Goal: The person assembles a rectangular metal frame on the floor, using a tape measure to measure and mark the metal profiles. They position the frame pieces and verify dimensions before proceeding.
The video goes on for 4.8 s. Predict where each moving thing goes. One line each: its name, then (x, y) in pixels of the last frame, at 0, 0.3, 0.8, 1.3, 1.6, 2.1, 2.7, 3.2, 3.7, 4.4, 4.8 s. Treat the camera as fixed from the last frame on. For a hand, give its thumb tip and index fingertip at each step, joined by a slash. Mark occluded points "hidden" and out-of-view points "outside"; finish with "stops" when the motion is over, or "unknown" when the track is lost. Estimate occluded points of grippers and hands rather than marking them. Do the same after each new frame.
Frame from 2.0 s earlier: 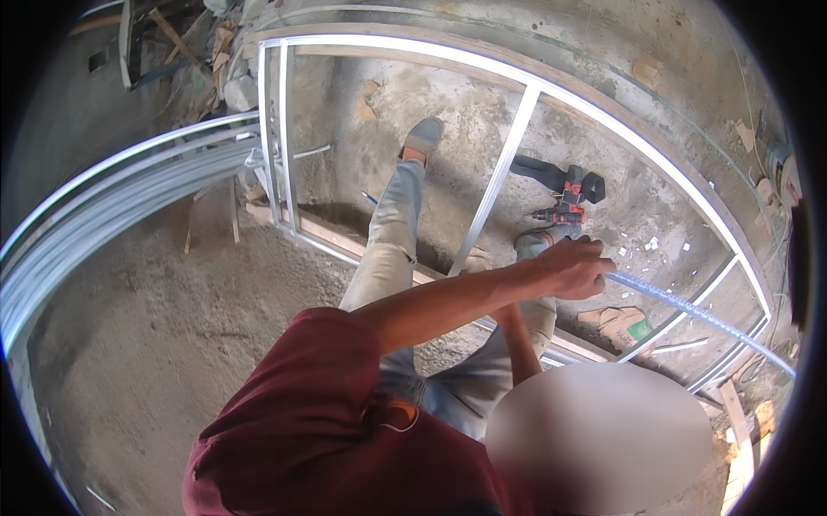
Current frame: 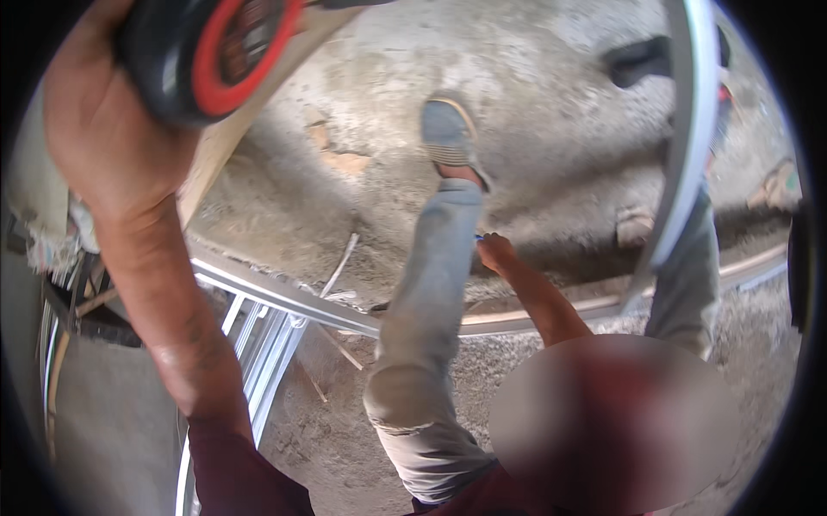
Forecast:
black and red tape measure: (207, 52) (190, 37) (150, 43) hidden hidden hidden hidden hidden hidden hidden hidden
blue marking pen: (481, 239) (469, 242) (465, 269) (590, 355) (750, 348) hidden hidden hidden hidden hidden hidden
right hand: (483, 250)/(486, 251) (465, 235)/(466, 241) (475, 257)/(475, 260) (574, 296)/(562, 292) (716, 321)/(716, 297) unknown

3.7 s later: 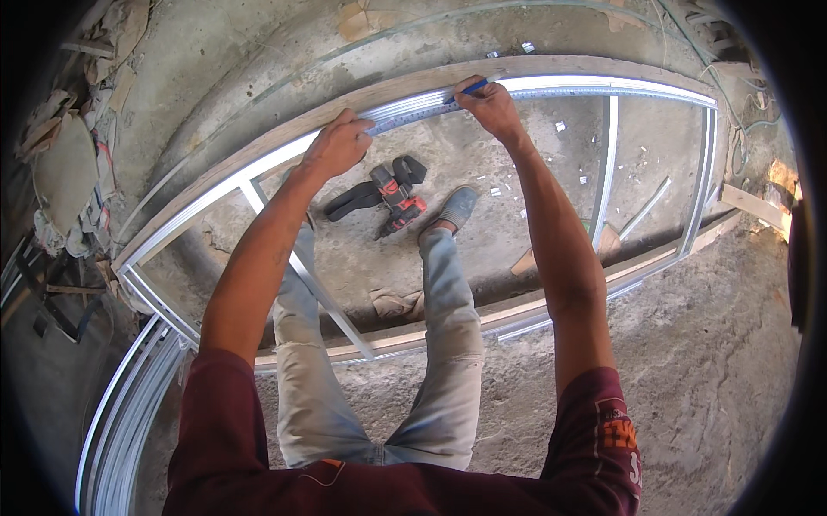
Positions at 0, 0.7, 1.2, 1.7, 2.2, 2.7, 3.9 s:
blue marking pen: (469, 90) (483, 84) (532, 102) (441, 347) (429, 347) (431, 349) (541, 83)
left hand: (363, 137)/(371, 124) (361, 140)/(369, 128) (358, 135)/(368, 123) (352, 131)/(362, 123) (358, 129)/(367, 123) (358, 129)/(367, 123) (347, 131)/(360, 123)
right hand: (457, 94)/(457, 92) (467, 88)/(465, 83) (520, 106)/(517, 100) (436, 371)/(433, 345) (428, 349)/(426, 329) (432, 341)/(429, 330) (525, 86)/(524, 80)

